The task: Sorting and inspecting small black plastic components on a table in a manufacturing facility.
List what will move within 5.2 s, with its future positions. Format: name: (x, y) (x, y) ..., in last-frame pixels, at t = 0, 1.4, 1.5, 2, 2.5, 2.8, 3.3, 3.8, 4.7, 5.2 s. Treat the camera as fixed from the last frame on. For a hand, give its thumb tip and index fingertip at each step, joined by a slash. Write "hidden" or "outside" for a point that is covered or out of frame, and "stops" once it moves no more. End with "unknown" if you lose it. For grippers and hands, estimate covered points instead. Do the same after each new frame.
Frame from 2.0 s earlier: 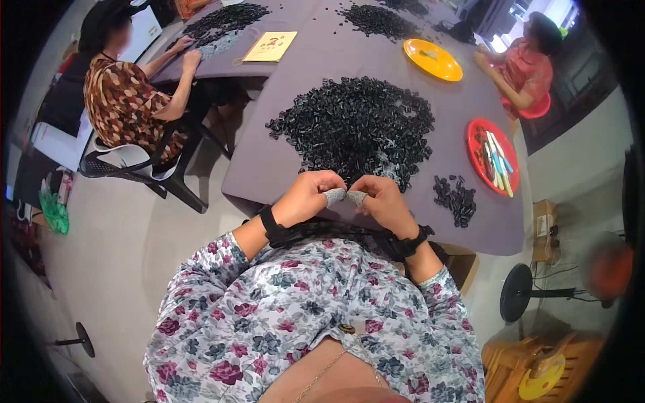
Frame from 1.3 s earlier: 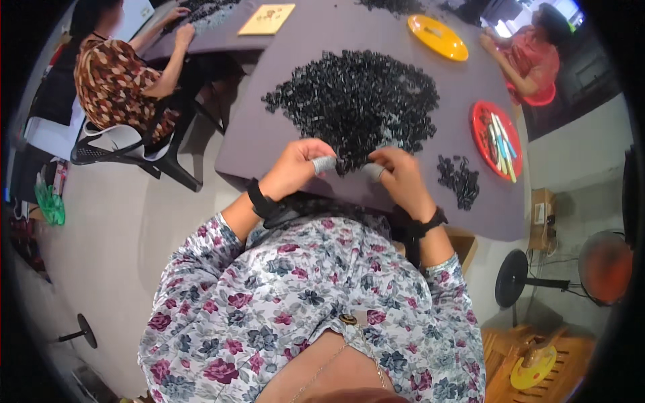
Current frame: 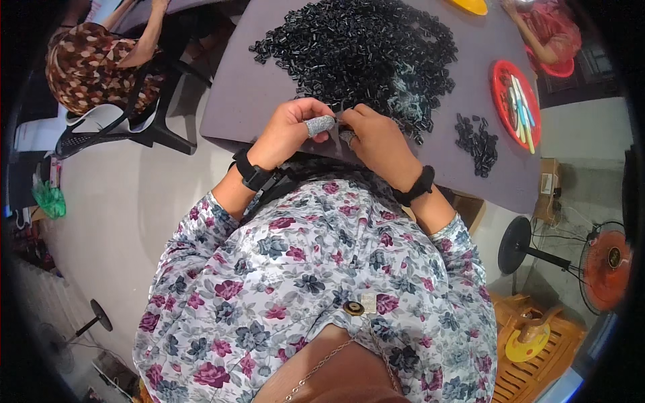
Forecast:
small black plastic component: (336, 119) (352, 133) (352, 132) (346, 140) (351, 138) (353, 137) (358, 135) (358, 140) hidden hidden
left hand: (327, 120)/(333, 118) (341, 131)/(350, 129) (339, 132)/(350, 129) (341, 138)/(354, 118) (347, 131)/(357, 114) (346, 129)/(354, 113) (336, 131)/(354, 113) (343, 134)/(356, 114) (318, 125)/(339, 115) (309, 123)/(329, 112)
right hand: (355, 134)/(345, 122) (366, 143)/(356, 130) (366, 144)/(356, 130) (363, 154)/(341, 132) (359, 143)/(348, 124) (358, 143)/(349, 123) (355, 148)/(350, 123) (363, 149)/(361, 132) (395, 142)/(387, 125) (385, 141)/(381, 129)

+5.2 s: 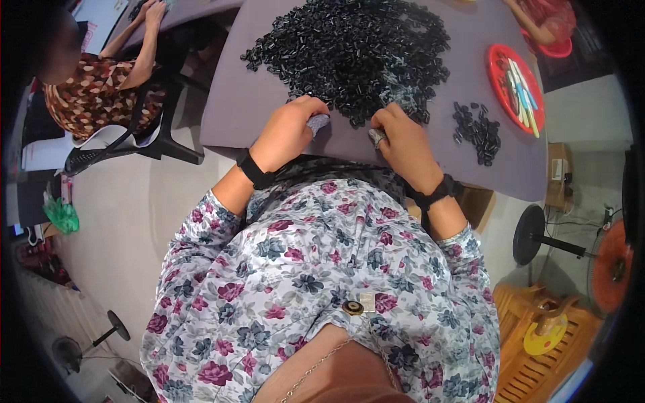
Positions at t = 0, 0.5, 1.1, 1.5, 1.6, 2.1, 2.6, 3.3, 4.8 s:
small black plastic component: hidden hidden hidden hidden hidden hidden hidden (347, 122) (364, 140)
left hand: (304, 125)/(323, 113) (297, 112)/(317, 93) (295, 115)/(317, 101) (295, 112)/(314, 100) (297, 109)/(316, 98) (300, 104)/(320, 96) (310, 97)/(327, 91) (336, 123)/(347, 116) (341, 146)/(363, 118)

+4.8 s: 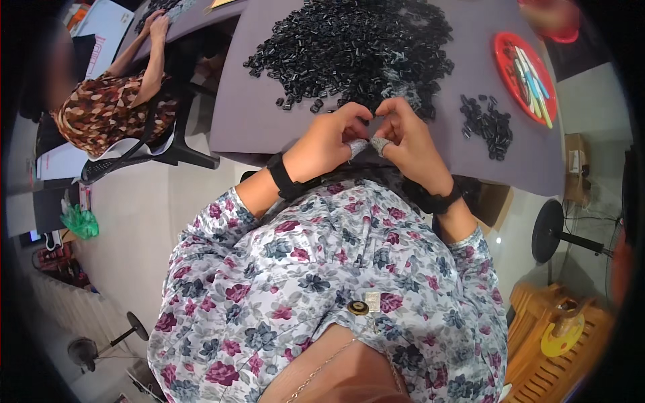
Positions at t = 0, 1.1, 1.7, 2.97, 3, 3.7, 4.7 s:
small black plastic component: (370, 139) (373, 144) hidden (346, 121) (347, 121) (348, 122) (357, 121)
left hand: (347, 146)/(367, 117) (344, 147)/(379, 129) (338, 148)/(372, 137) (333, 131)/(345, 115) (333, 132)/(345, 115) (337, 132)/(346, 115) (349, 133)/(357, 116)
right hand: (382, 143)/(378, 115) (381, 146)/(374, 115) (377, 150)/(368, 121) (376, 130)/(371, 115) (378, 128)/(372, 114) (372, 137)/(360, 122) (384, 133)/(368, 119)

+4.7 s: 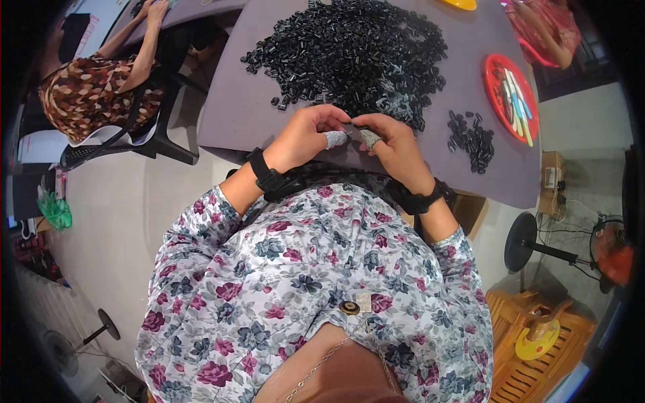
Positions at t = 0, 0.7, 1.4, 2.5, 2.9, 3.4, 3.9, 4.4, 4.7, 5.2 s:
left hand: (339, 138)/(348, 122) (339, 136)/(359, 115) (342, 133)/(358, 115) (347, 135)/(362, 115) (344, 145)/(367, 125) (336, 124)/(352, 108) (335, 124)/(353, 116) (336, 130)/(349, 124) (334, 133)/(354, 124) (321, 125)/(344, 115)
right hand: (374, 141)/(359, 126) (372, 131)/(366, 121) (369, 137)/(357, 120) (360, 146)/(359, 127) (353, 152)/(361, 141) (404, 141)/(419, 140) (432, 144)/(432, 135) (410, 140)/(406, 130) (416, 141)/(409, 131) (414, 136)/(409, 130)

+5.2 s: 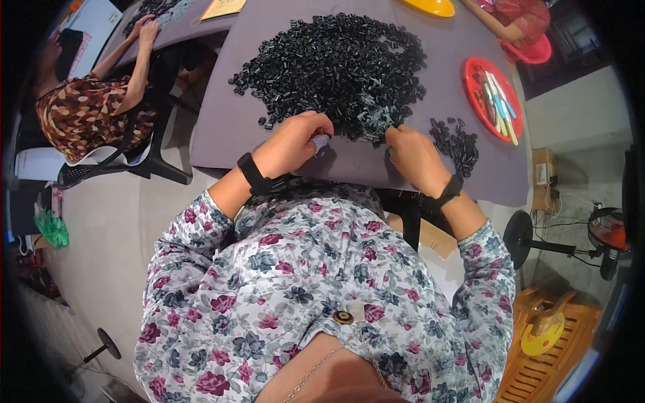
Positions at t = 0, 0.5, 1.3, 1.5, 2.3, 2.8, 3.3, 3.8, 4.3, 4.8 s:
small black plastic component: hidden (339, 136) (362, 127) (357, 125) (344, 140) hidden hidden hidden hidden hidden
left hand: (307, 142)/(329, 131) (330, 143)/(338, 136) (351, 138)/(357, 133) (345, 131)/(352, 128) (331, 143)/(343, 137) (317, 139)/(337, 124) (302, 143)/(323, 125) (305, 140)/(325, 127) (292, 129)/(315, 116) (298, 120)/(316, 109)
right hand: (398, 147)/(393, 141) (400, 141)/(391, 130) (370, 141)/(363, 123) (371, 137)/(364, 123) (371, 148)/(367, 133) (376, 155)/(368, 135) (367, 155)/(351, 125) (376, 156)/(360, 127) (380, 160)/(364, 132) (377, 161)/(363, 137)

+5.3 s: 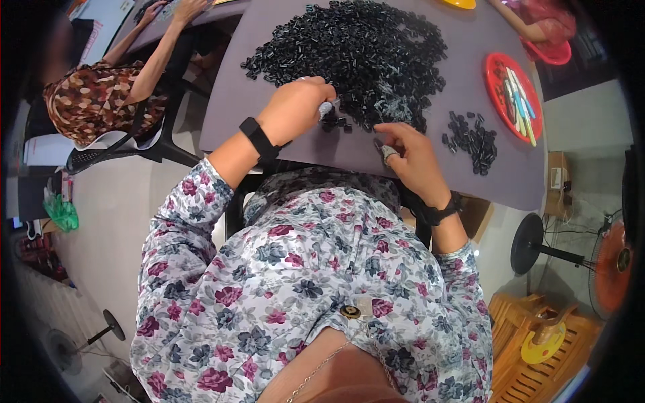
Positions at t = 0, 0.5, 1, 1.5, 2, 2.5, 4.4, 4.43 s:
left hand: (313, 109)/(330, 99) (318, 108)/(332, 101) (345, 121)/(354, 120) (346, 125)/(358, 123) (342, 130)/(351, 130) (348, 125)/(356, 130) (319, 119)/(323, 121) (319, 119)/(322, 121)
right hand: (391, 154)/(380, 129) (389, 154)/(378, 131) (379, 141)/(368, 117) (367, 137)/(361, 117) (372, 141)/(363, 119) (367, 137)/(359, 116) (377, 135)/(371, 122) (378, 135)/(372, 122)

